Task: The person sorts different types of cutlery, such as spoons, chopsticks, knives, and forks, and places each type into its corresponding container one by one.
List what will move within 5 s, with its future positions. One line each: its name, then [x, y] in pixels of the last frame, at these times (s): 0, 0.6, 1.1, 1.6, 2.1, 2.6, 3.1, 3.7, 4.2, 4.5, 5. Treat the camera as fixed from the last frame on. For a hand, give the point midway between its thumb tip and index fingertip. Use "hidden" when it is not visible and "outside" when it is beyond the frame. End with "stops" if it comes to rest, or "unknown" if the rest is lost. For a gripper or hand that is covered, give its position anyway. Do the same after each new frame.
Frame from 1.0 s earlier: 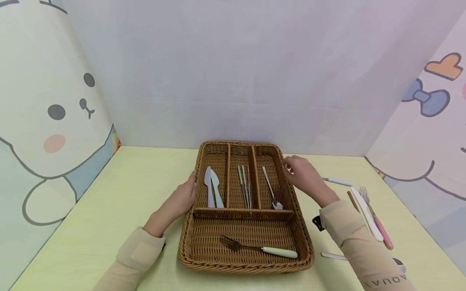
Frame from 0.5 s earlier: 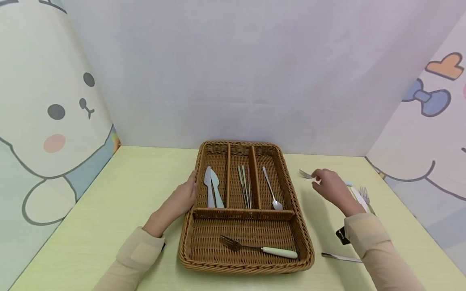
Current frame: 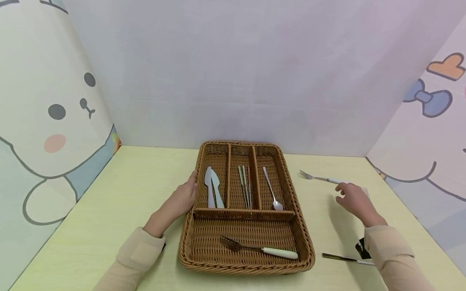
metal chopstick with reddish-brown top: hidden [362, 216] [362, 216] [360, 216] [354, 213] [341, 206] [320, 192] [294, 179] [269, 175] [261, 175] [251, 176]
right hand: [341, 197] [360, 209] [362, 209] [360, 209] [351, 203] [336, 192] [316, 176] [289, 162] [264, 157] [254, 158] [247, 157]

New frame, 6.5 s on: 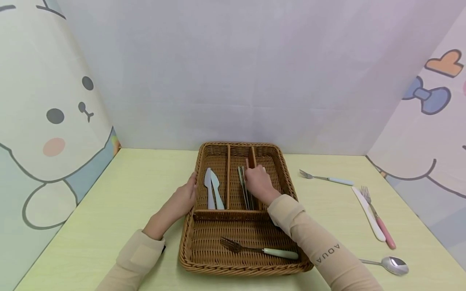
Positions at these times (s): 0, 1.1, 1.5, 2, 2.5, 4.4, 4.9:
right hand: [247, 183] [247, 180] [252, 174] [270, 168] [300, 171] unknown

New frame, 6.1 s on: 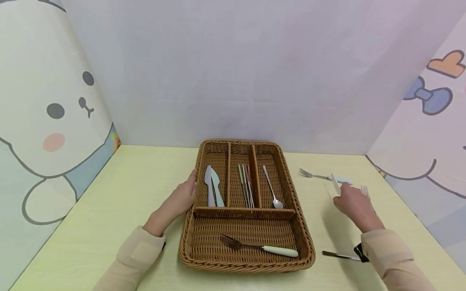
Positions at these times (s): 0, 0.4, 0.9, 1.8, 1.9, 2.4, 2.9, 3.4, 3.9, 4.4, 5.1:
white knife: [341, 195] [325, 186] [305, 179] [258, 174] [253, 175] [235, 179] [224, 181] [220, 180] [219, 178] [219, 180] [219, 187]
right hand: [346, 201] [329, 192] [309, 184] [257, 175] [251, 175] [232, 184] [221, 187] [216, 186] [215, 192] [215, 194] [217, 184]

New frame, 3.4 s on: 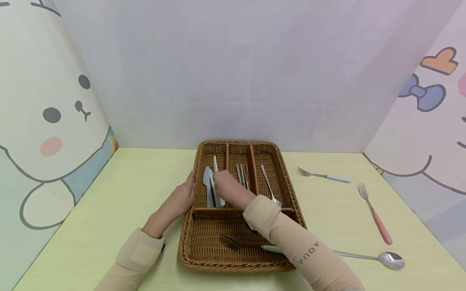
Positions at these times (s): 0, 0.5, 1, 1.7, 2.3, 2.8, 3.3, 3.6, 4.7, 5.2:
right hand: [214, 187] [214, 193] [214, 194] [216, 184] [247, 171] [281, 168] [321, 178] [339, 187] unknown

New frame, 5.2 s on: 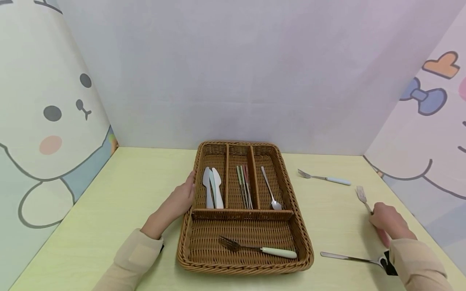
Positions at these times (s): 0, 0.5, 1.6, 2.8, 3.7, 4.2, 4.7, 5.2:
pink-handled fork: hidden hidden [309, 200] [258, 235] [255, 241] stops

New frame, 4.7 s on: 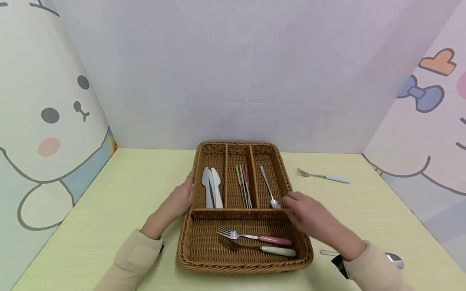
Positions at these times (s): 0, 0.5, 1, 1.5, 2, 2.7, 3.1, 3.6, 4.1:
right hand: [284, 211] [302, 192] [313, 181] [324, 179] [329, 181] [331, 182] [332, 182] [333, 183] [329, 184]

